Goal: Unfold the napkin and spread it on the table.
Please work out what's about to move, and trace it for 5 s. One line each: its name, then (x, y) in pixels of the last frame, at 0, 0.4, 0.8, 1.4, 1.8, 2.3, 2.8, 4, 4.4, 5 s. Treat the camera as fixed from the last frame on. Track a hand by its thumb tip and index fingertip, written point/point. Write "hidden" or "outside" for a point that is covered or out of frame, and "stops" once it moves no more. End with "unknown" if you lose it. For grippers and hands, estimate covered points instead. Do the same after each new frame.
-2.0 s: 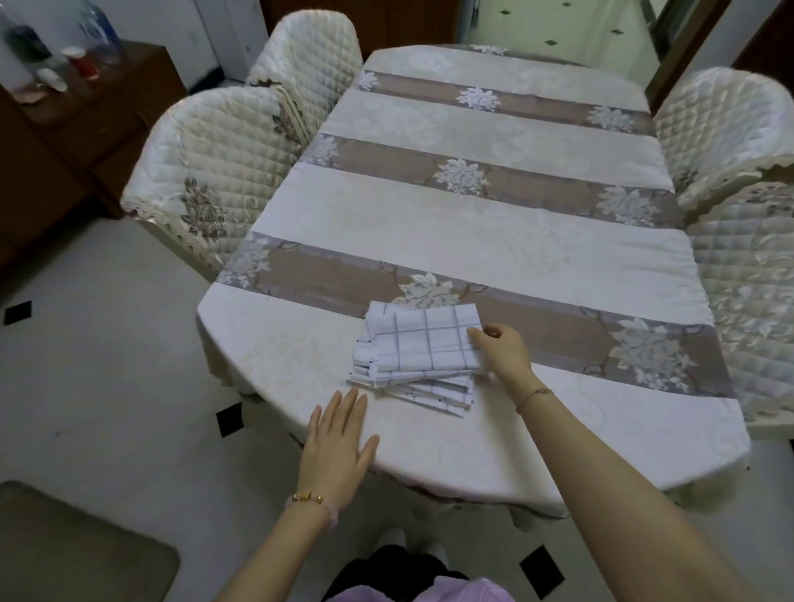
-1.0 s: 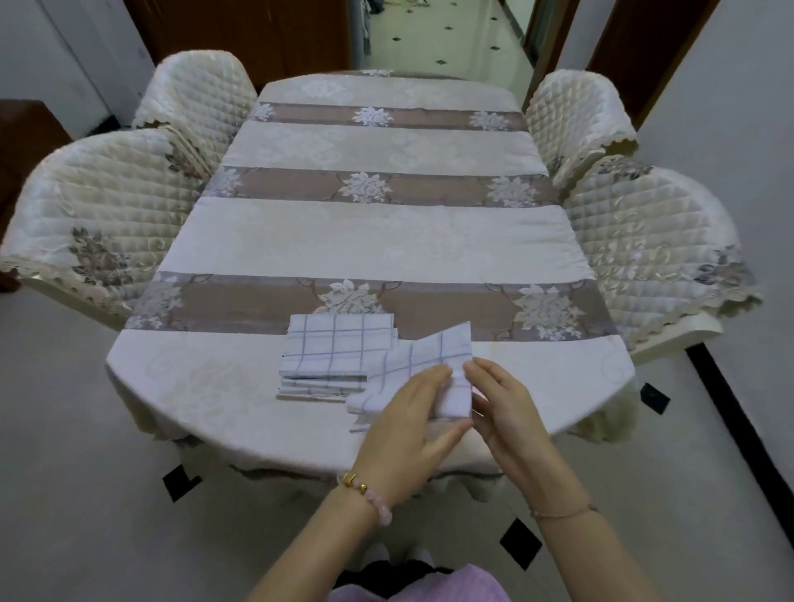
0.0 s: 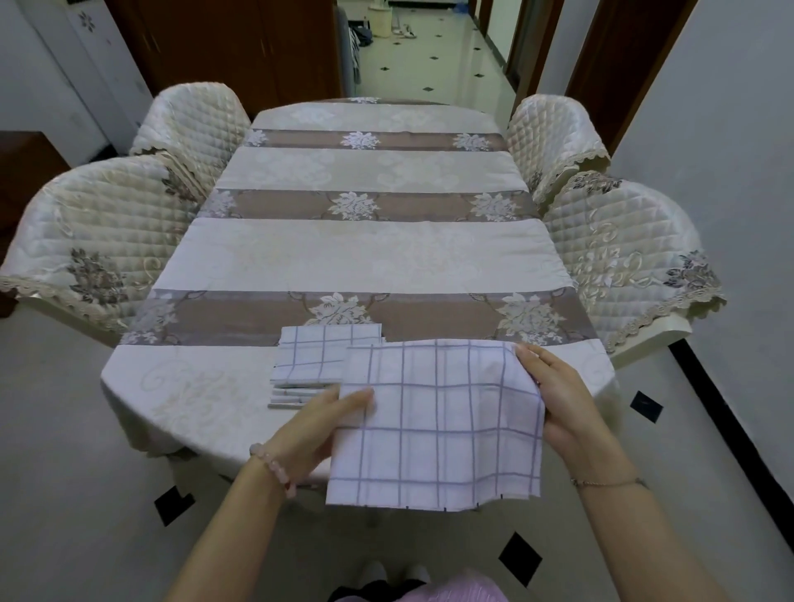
white checked napkin: (439, 425) (405, 412) (406, 378) (415, 370) (414, 400) (386, 402) (367, 402) (365, 392) (361, 423) (369, 430)
left hand: (383, 390)/(383, 392) (388, 387)/(391, 376) (400, 358)/(414, 349) (341, 349)/(342, 354) (287, 304)/(291, 309) (275, 338)/(273, 341) (475, 430)/(457, 378) (251, 267)/(242, 283) (227, 332)/(224, 345) (233, 450)/(231, 442)
right hand: (513, 346)/(497, 345) (491, 356)/(493, 338) (407, 387)/(412, 351) (483, 349)/(486, 358) (508, 308)/(499, 311) (487, 415)/(481, 409) (464, 399)/(457, 392) (515, 304)/(516, 304) (494, 347)/(498, 349) (516, 395)/(520, 392)

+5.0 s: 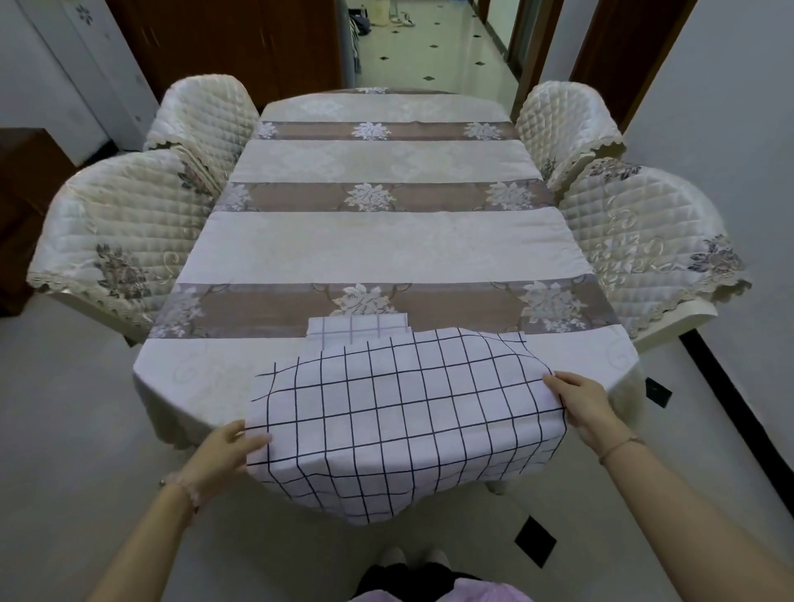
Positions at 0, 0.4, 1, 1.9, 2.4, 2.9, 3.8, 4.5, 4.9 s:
white checked napkin: (403, 416) (461, 416) (758, 511) outside (770, 193) (654, 61) (472, 133) (472, 143) (480, 139)
left hand: (272, 438)/(269, 429) (335, 396)/(334, 402) (693, 375)/(686, 383) outside/(791, 237) (700, 152)/(707, 150) (646, 40)/(653, 38) (461, 159)/(467, 162) (503, 177)/(496, 182) (497, 171)/(485, 172)
right hand: (544, 378)/(546, 376) (633, 410)/(628, 406) outside outside outside (661, 38)/(665, 35) (453, 89)/(449, 93) (473, 112)/(463, 111) (479, 107)/(467, 106)

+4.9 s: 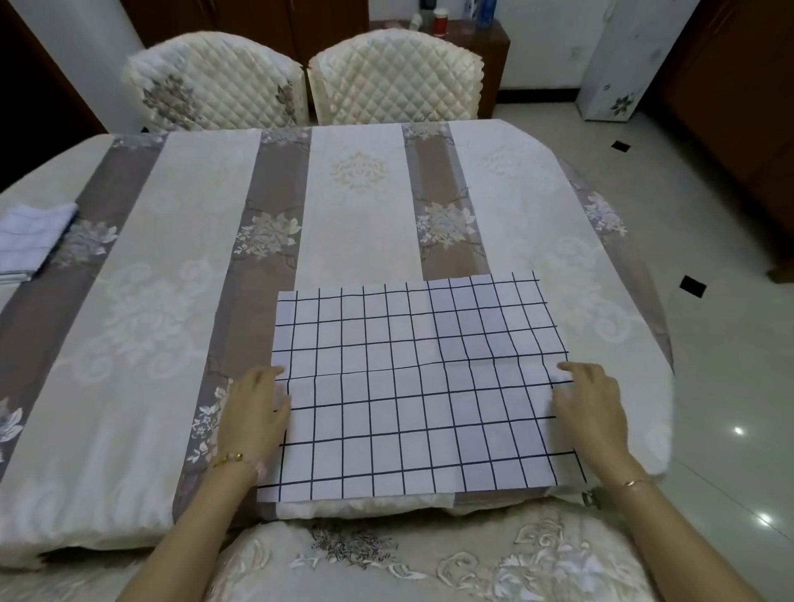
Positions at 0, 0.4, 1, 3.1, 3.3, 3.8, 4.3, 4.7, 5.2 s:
white checked napkin: (31, 238) (31, 238) (31, 238) (31, 238) (31, 238) (31, 238) (31, 238) (31, 238) (75, 266)
left hand: (285, 397)/(283, 375) (315, 362)/(315, 339) (216, 428)/(225, 417) outside outside unknown
right hand: (562, 390)/(562, 364) (521, 414)/(516, 381) (427, 400)/(416, 401) outside outside outside outside outside (28, 264)/(48, 275)

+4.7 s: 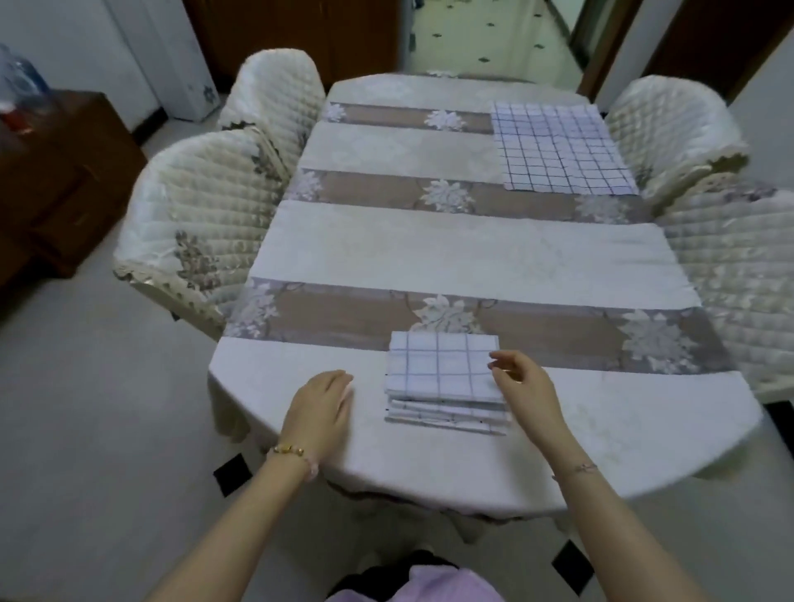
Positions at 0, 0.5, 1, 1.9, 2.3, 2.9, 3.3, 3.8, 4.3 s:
white checked napkin: (443, 366) (442, 371) (462, 369) (449, 415) (451, 426) (438, 407) (461, 397) (448, 383) (456, 368)
left hand: (345, 394)/(345, 388) (353, 409)/(352, 389) (366, 395)/(366, 367) (437, 363)/(447, 366) (430, 375)/(442, 388) (365, 373)/(374, 375) (390, 406)/(394, 405) (437, 361)/(459, 362) (431, 335)/(446, 336)
right hand: (494, 368)/(487, 356) (489, 346)/(490, 342) (524, 346)/(519, 343) (440, 374)/(448, 348) (438, 383)/(438, 366) (506, 370)/(494, 373) (537, 356)/(544, 349) (437, 391)/(451, 354) (481, 331)/(471, 349)

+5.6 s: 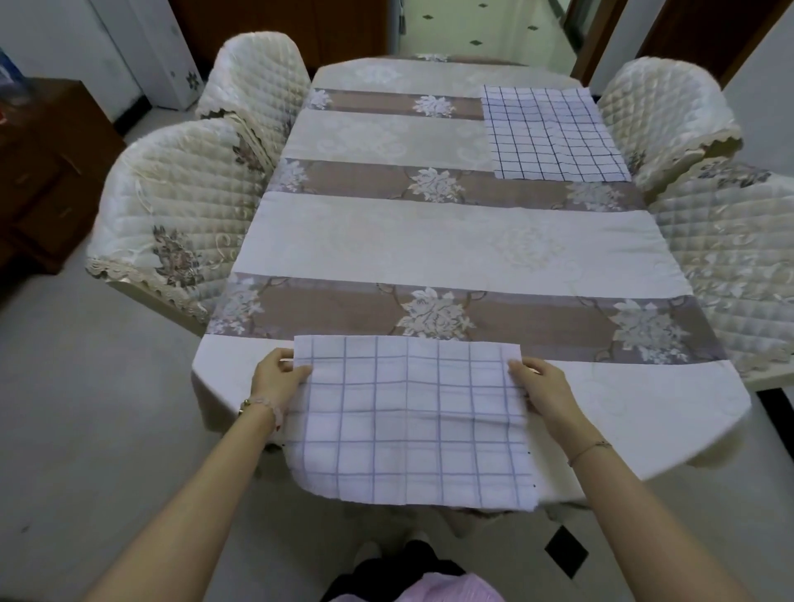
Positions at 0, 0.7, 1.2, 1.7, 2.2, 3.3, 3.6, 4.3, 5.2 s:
white checked napkin: (409, 420) (397, 419) (384, 419) (406, 399) (415, 406) (151, 562) (43, 594) outside (78, 99)
left hand: (310, 370)/(303, 363) (377, 393)/(372, 367) (439, 396)/(438, 408) (263, 269)/(266, 273) (281, 337)/(291, 348) outside outside outside outside
right hand: (509, 362)/(502, 369) (502, 460)/(496, 469) (484, 417)/(476, 427) (563, 335)/(553, 337) (552, 348)/(532, 358) (260, 376)/(260, 388) (143, 421)/(164, 437) outside/(9, 292) (149, 58)/(153, 62)

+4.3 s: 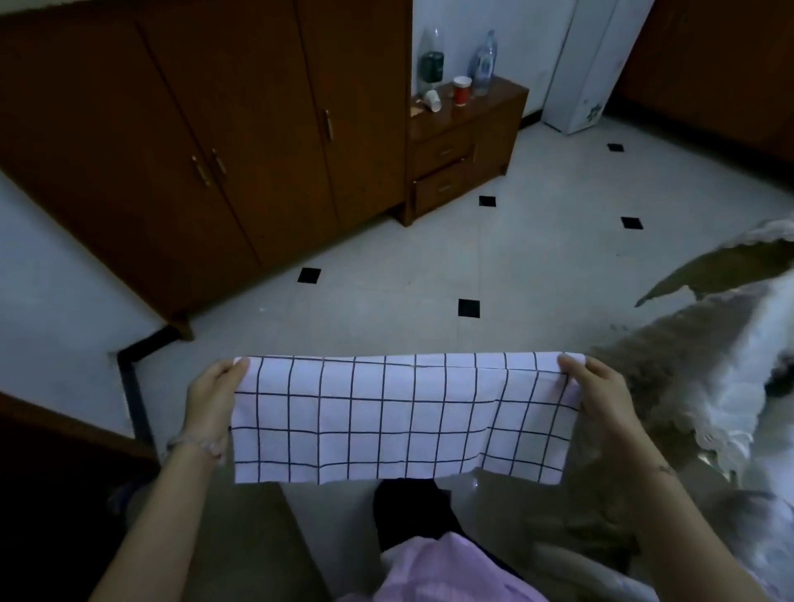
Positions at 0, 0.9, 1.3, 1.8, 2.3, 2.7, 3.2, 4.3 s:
white checked napkin: (403, 410) (638, 152) outside outside outside outside outside outside
left hand: (250, 362)/(261, 366) (564, 93)/(565, 97) (779, 46)/(786, 42) outside outside outside outside outside
right hand: (560, 357)/(550, 365) outside/(790, 155) outside outside outside outside outside outside

